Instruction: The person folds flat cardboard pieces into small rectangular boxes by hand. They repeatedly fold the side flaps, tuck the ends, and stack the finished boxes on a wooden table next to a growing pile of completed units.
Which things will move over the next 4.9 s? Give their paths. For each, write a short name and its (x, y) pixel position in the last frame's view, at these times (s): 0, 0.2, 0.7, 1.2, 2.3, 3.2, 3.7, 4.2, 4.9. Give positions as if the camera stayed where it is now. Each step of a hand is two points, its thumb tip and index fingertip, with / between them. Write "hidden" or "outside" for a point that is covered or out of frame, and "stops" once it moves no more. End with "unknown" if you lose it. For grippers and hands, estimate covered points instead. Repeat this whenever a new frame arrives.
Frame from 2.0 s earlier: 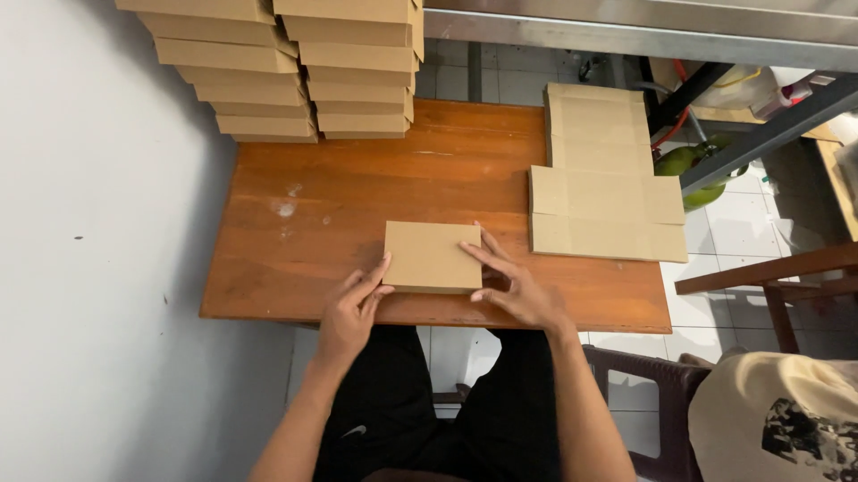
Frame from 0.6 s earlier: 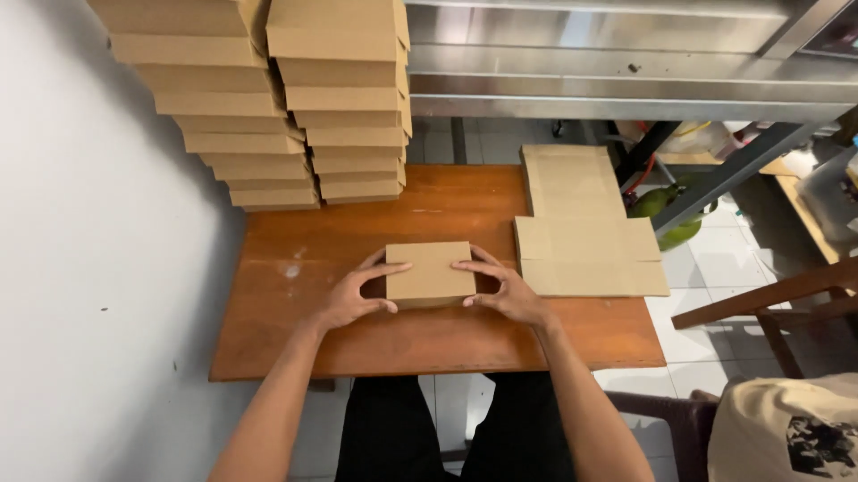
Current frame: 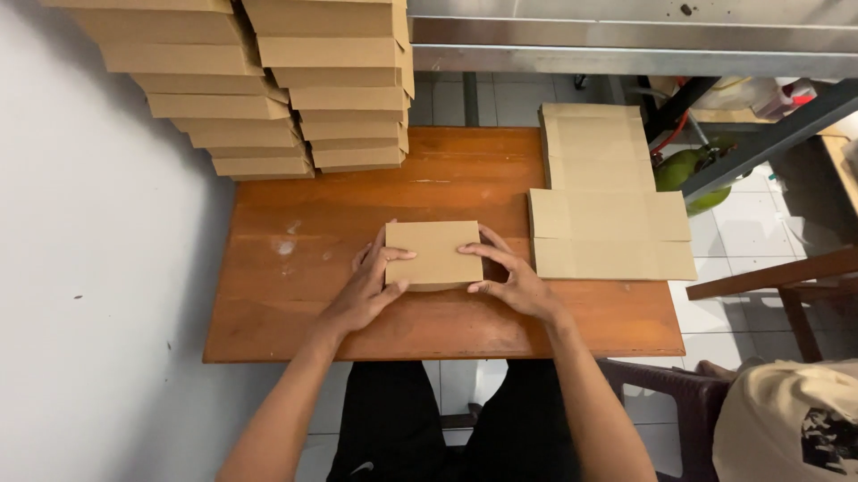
folded brown cardboard box: (433, 254) (433, 255) (435, 255) (434, 256) (433, 259) (465, 168) outside outside outside
left hand: (409, 284)/(413, 260) (405, 275)/(415, 257) (408, 281)/(412, 258) (417, 293)/(411, 258) (396, 301)/(403, 254) (405, 309)/(400, 248) (411, 297)/(405, 260) (408, 294)/(403, 258) (403, 295)/(404, 260)
right hand: (465, 294)/(458, 252) (466, 294)/(459, 252) (465, 296)/(458, 252) (463, 301)/(456, 244) (459, 308)/(457, 252) (501, 234)/(517, 164) outside outside (518, 225)/(538, 178)

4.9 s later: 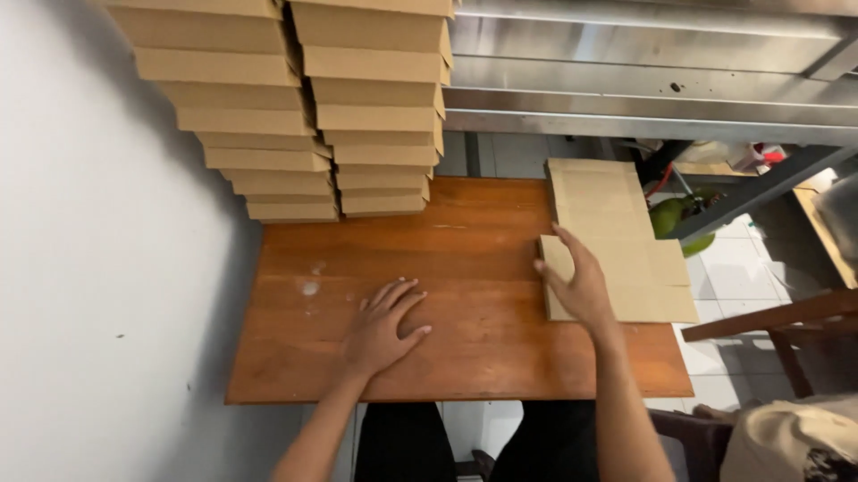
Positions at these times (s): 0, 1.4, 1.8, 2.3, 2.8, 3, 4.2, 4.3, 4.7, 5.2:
brown cardboard box blank: (609, 242) (659, 272) (754, 258) (491, 348) (465, 352) (468, 357) (468, 317) (470, 317) (469, 320) (478, 336)
left hand: (426, 331)/(426, 298) (430, 330)/(429, 298) (430, 329)/(426, 296) (386, 301)/(401, 283) (421, 328)/(419, 297) (419, 325)/(425, 295) (410, 321)/(423, 296) (410, 322)/(422, 297) (396, 315)/(422, 296) (429, 345)/(425, 292)
right hand: (536, 265)/(553, 223) (610, 303)/(604, 301) (739, 242)/(727, 238) (446, 413)/(436, 411) (463, 415)/(435, 396) (457, 404)/(444, 388) (471, 398)/(466, 357) (491, 397)/(488, 355) (559, 371)/(558, 341) (517, 399)/(514, 389)

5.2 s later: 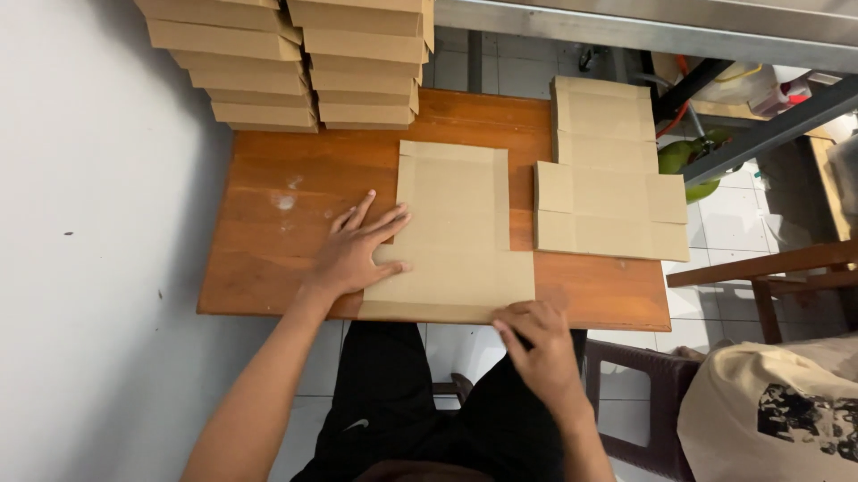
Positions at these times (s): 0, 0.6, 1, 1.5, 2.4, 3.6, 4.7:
left hand: (411, 270)/(410, 215) (409, 259)/(408, 213) (408, 274)/(407, 222) (413, 273)/(409, 222) (411, 273)/(405, 223) (383, 240)/(389, 227) (413, 368)/(415, 365)
right hand: (496, 326)/(495, 317) (410, 341)/(407, 327) (514, 295)/(527, 266) (473, 281)/(467, 258) (455, 338)/(447, 326) (457, 286)/(450, 256) (459, 288)/(454, 256)

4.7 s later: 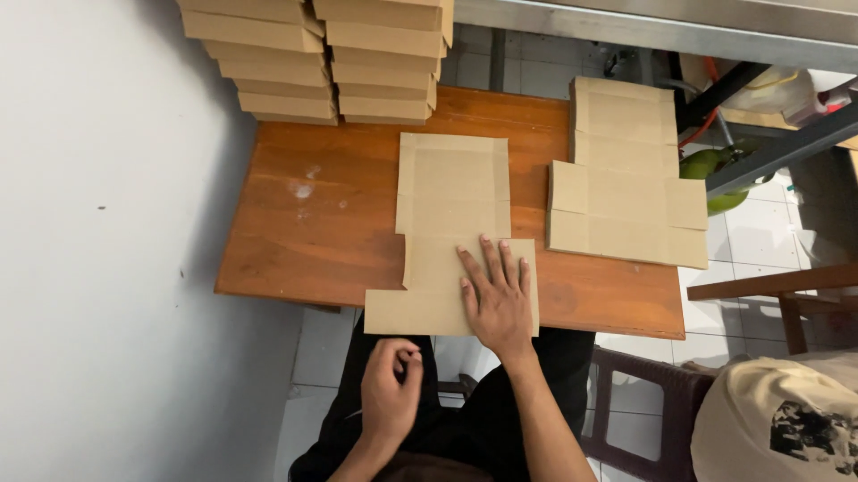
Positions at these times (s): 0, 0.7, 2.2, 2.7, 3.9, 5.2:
brown cardboard box blank: (453, 238) (454, 239) (450, 241) (455, 237) (452, 215) (454, 222)
left hand: (415, 357)/(417, 353) (432, 349)/(432, 309) (386, 327)/(395, 316) (383, 294)/(348, 260) (413, 240)/(385, 215) (417, 253)/(407, 211)
right hand: (464, 280)/(461, 249) (462, 281)/(460, 250) (503, 325)/(495, 337) (487, 321)/(505, 295) (496, 258)/(511, 229) (489, 256)/(501, 232)

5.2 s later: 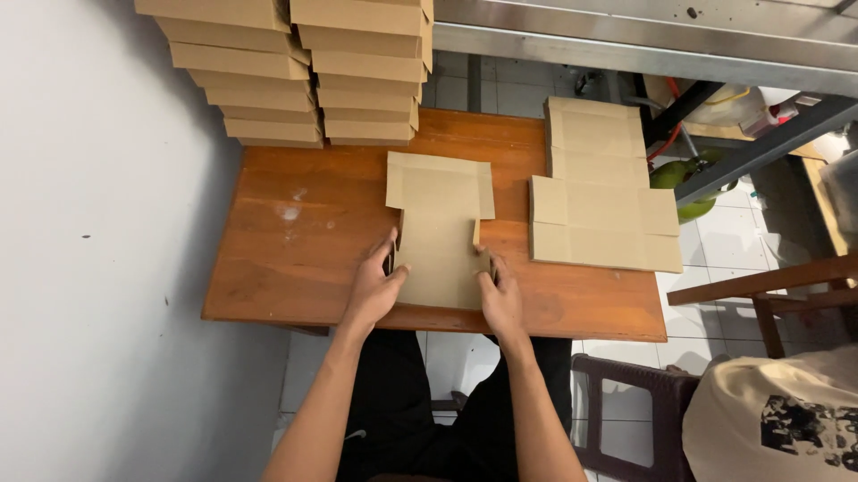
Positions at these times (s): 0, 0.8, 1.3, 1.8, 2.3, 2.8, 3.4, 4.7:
brown cardboard box blank: (438, 237) (446, 239) (445, 248) (440, 257) (443, 236) (446, 236) (439, 226) (436, 239)
left hand: (404, 268)/(393, 228) (416, 234)/(394, 230) (393, 229)/(396, 216) (401, 268)/(400, 219) (400, 246)/(385, 217) (428, 255)/(402, 205) (448, 279)/(407, 204) (405, 265)/(405, 248)
right hand: (475, 268)/(484, 245) (484, 250)/(492, 231) (496, 242)/(499, 229) (488, 251)/(488, 228) (478, 255)/(489, 238) (474, 259)/(490, 236) (445, 281)/(473, 232) (464, 275)/(467, 232)

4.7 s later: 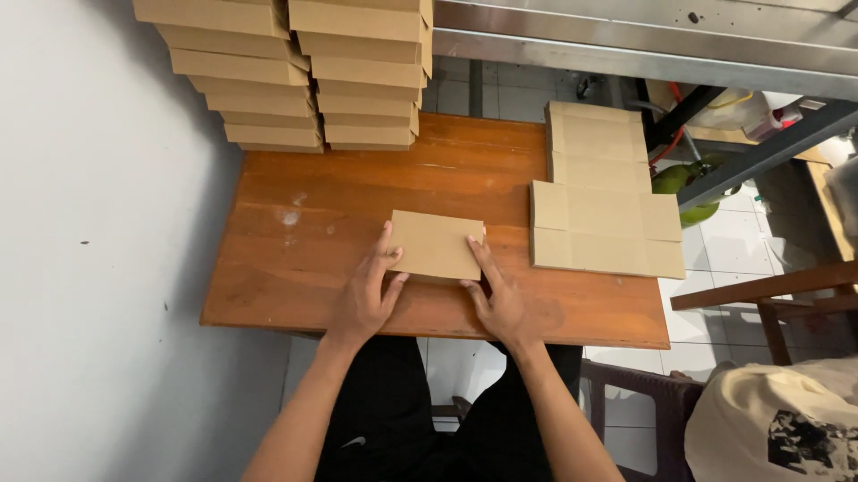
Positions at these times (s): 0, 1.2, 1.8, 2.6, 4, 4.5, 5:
left hand: (405, 272)/(405, 256) (413, 270)/(433, 249) (405, 266)/(394, 221) (402, 267)/(390, 221) (399, 266)/(390, 219) (410, 268)/(403, 224) (409, 284)/(414, 245)
right hand: (465, 283)/(468, 239) (467, 277)/(458, 256) (480, 266)/(484, 227) (474, 268)/(489, 225) (468, 273)/(483, 229) (465, 278)/(465, 225) (467, 285)/(464, 235)

